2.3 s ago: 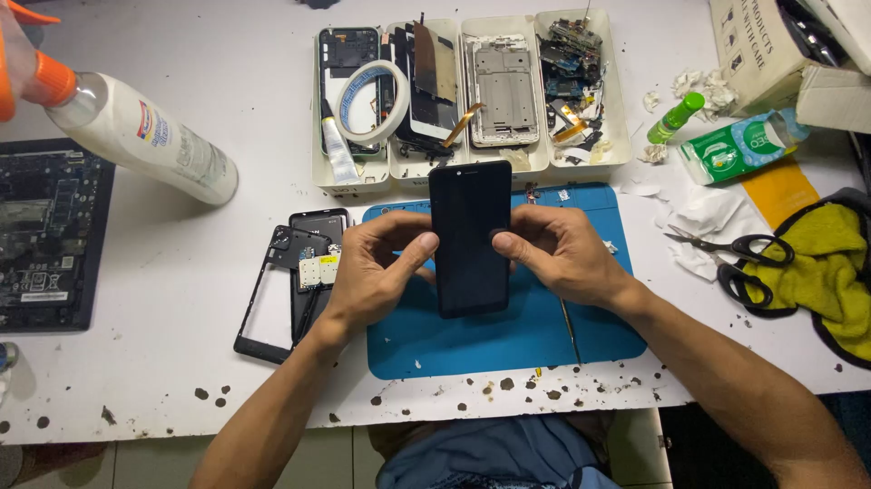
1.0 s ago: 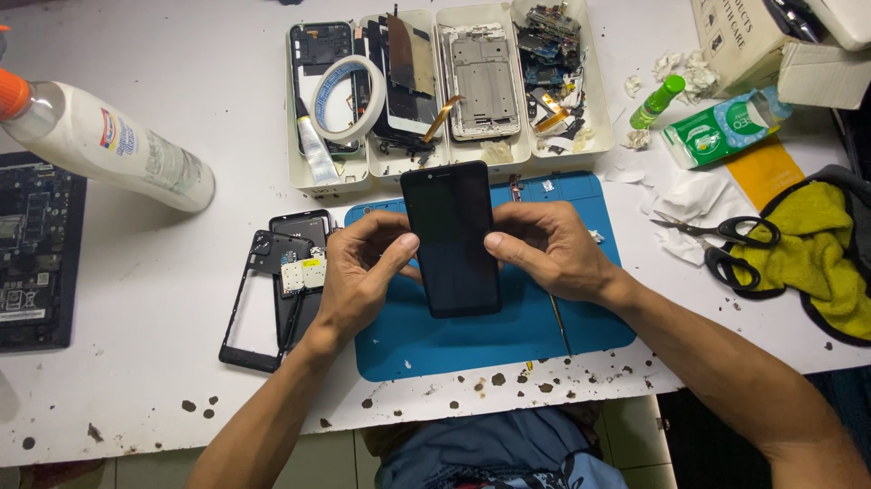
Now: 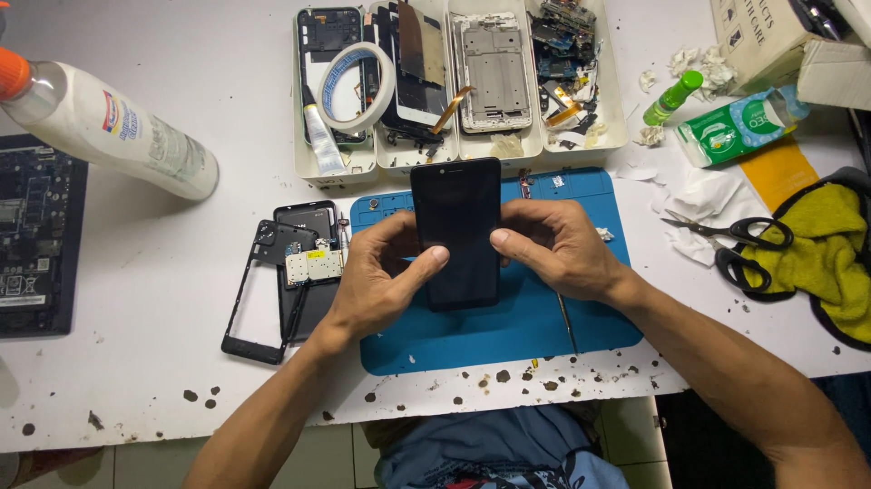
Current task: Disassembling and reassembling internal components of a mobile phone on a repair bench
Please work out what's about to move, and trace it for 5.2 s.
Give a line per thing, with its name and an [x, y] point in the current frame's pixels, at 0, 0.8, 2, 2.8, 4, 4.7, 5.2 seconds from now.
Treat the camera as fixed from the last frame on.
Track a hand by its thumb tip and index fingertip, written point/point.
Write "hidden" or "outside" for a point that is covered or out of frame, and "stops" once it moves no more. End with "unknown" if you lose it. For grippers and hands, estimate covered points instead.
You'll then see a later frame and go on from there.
black phone screen and chassis assembly: [459, 234] [458, 236] [442, 216] [442, 209] [462, 238] [481, 261] [459, 234]
left hand: [444, 249]/[447, 234] [445, 244]/[448, 234] [420, 217]/[428, 206] [415, 230]/[427, 195] [434, 254]/[447, 219] [443, 301]/[491, 244] [478, 287]/[430, 194]
right hand: [498, 235]/[482, 230] [495, 234]/[479, 230] [492, 264]/[466, 213] [500, 241]/[470, 204] [497, 217]/[500, 153] [526, 177]/[517, 173] [482, 255]/[469, 241]

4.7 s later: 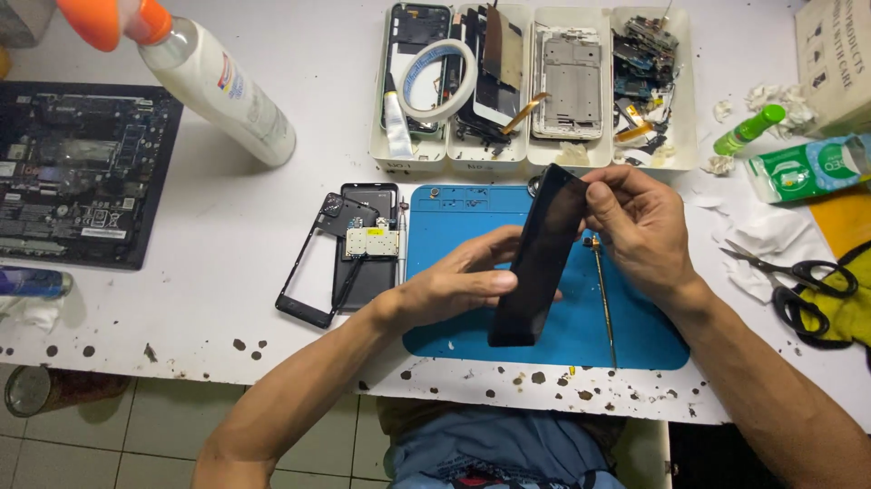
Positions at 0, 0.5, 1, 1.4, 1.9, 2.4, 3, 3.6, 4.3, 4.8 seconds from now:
black phone screen and chassis assembly: [539, 258] [521, 230] [521, 236] [515, 257] [506, 288] stops
left hand: [512, 283]/[556, 242] [537, 281]/[501, 187] [491, 225]/[494, 221] [491, 243]/[486, 234] [480, 273]/[474, 268] [482, 272]/[474, 272] [482, 291]/[485, 247] [482, 287]/[481, 250] [328, 163]/[339, 135] [372, 276]/[397, 219]
right hand: [594, 184]/[584, 180] [541, 253]/[528, 238] [549, 234]/[544, 252] [538, 261]/[542, 258] [535, 277]/[550, 295] [530, 278]/[549, 296] [526, 290]/[536, 243] [529, 294]/[536, 249] [596, 201]/[603, 196] [586, 213]/[585, 207]

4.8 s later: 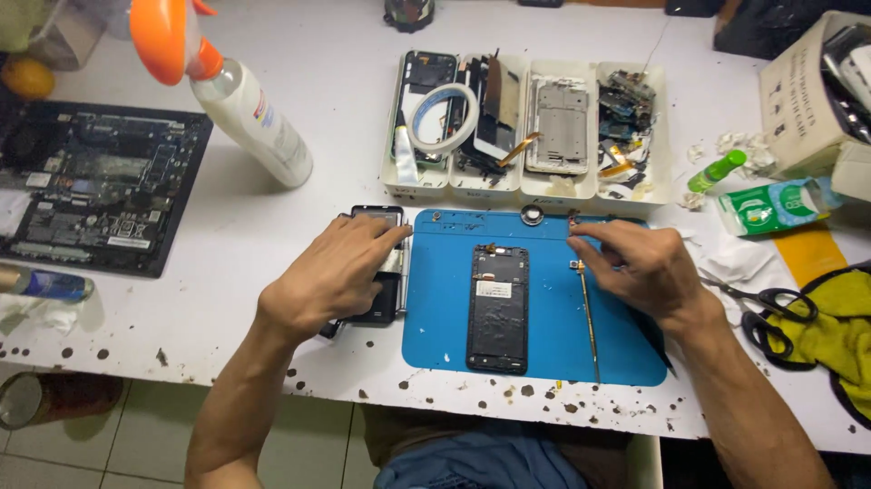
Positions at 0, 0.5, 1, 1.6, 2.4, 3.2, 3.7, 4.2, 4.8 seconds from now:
blue motherboard with silver shields: [391, 259] [385, 255] [466, 268] [521, 236] [513, 261] [500, 268] stops
left hand: [376, 290]/[401, 239] [379, 279]/[401, 236] [469, 294]/[468, 237] [460, 236]/[463, 156] [457, 261]/[468, 243] [461, 277]/[470, 260] [465, 273]/[477, 257] [465, 261]/[491, 249] [461, 255]/[493, 243]
right hand: [570, 239]/[570, 234] [570, 238]/[568, 234] [504, 317]/[511, 244] [536, 276]/[545, 212] [528, 276]/[525, 238] [515, 286]/[512, 250] stops

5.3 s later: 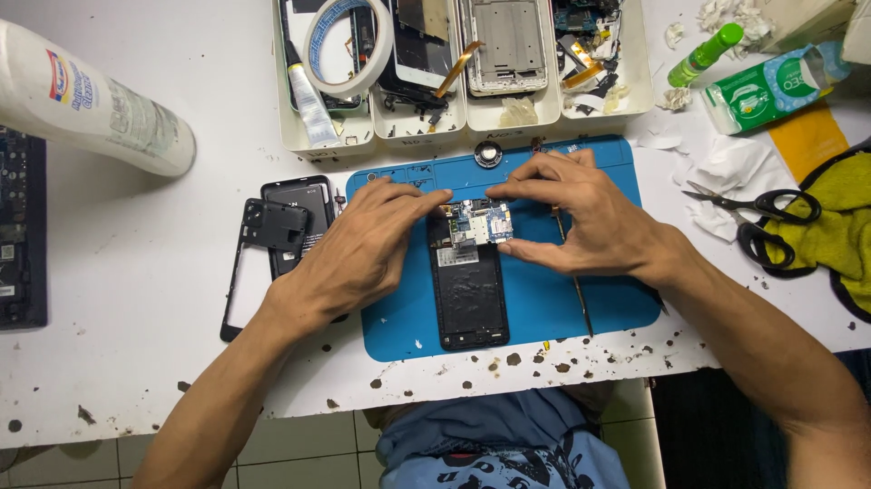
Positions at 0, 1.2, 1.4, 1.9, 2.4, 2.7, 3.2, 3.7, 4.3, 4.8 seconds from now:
blue motherboard with silver shields: [480, 223] [463, 225] stops
left hand: [398, 226]/[448, 193] [407, 225]/[429, 190] [429, 243]/[431, 207] [434, 248]/[436, 213] [432, 242]/[438, 220] [436, 244]/[442, 216] [447, 261]/[453, 239] [451, 268]/[456, 238] stops
right hand: [502, 243]/[490, 196] [482, 246]/[471, 200] [482, 248]/[471, 198] [481, 242]/[472, 195] [482, 243]/[473, 202] [490, 237]/[481, 213] [489, 240]/[476, 224] [497, 245]/[481, 230] [503, 230]/[490, 225] [494, 225]/[480, 206]

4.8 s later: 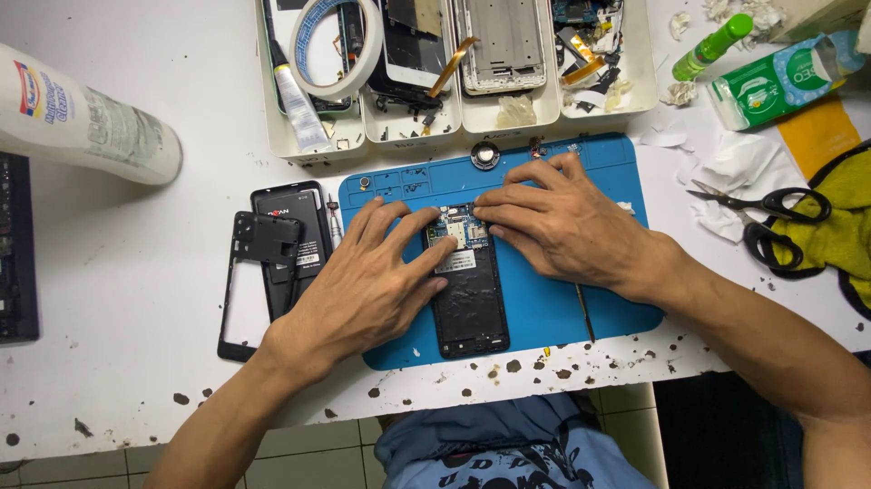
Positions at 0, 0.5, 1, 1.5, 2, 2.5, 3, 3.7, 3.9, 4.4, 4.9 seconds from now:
left hand: [442, 282]/[451, 239] [440, 280]/[451, 239] [435, 278]/[447, 243] [437, 280]/[447, 247] [214, 147]/[234, 184] [249, 145]/[257, 155] [278, 152]/[269, 151] [312, 191]/[314, 167] [331, 213]/[334, 181] [323, 206]/[338, 177] [382, 229]/[395, 226]
right hand: [490, 229]/[475, 210] [497, 229]/[474, 223] [506, 232]/[471, 228] [494, 237]/[476, 227] [716, 58]/[679, 84] [654, 73]/[660, 82] [658, 74]/[664, 82] [622, 101]/[630, 96] [562, 183]/[558, 158] [558, 192]/[551, 168] [546, 218]/[547, 198]

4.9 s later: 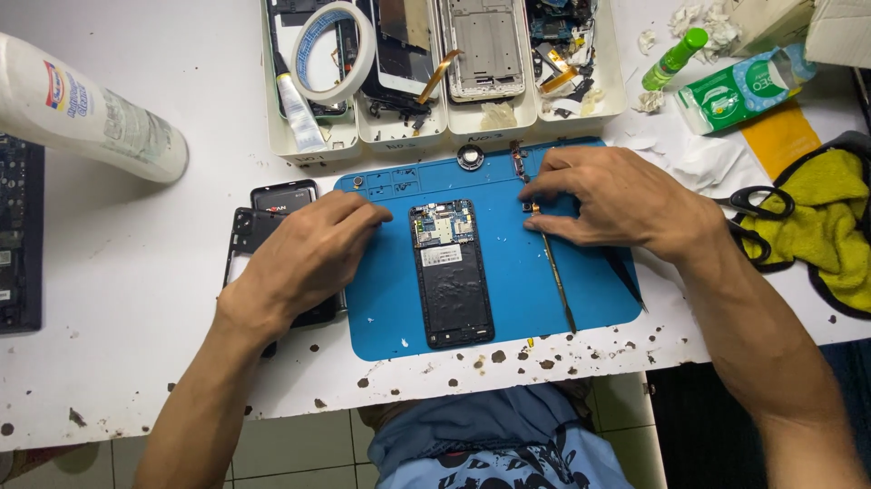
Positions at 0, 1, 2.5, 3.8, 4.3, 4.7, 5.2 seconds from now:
small camera module with orange flex connector: [529, 206] [529, 206] [449, 272] [440, 254] [419, 211] [432, 190] [429, 196]
left hand: [372, 224]/[385, 221] [382, 236]/[401, 226] [428, 268]/[443, 244] [424, 253]/[439, 238] [392, 225]/[406, 217] [399, 231]/[416, 217] [397, 240]/[415, 225]
right hand: [527, 215]/[528, 197] [500, 229]/[494, 227] [463, 260]/[444, 257] [445, 244]/[433, 245] [423, 206]/[414, 195] [430, 179]/[416, 172] [428, 185]/[415, 185]

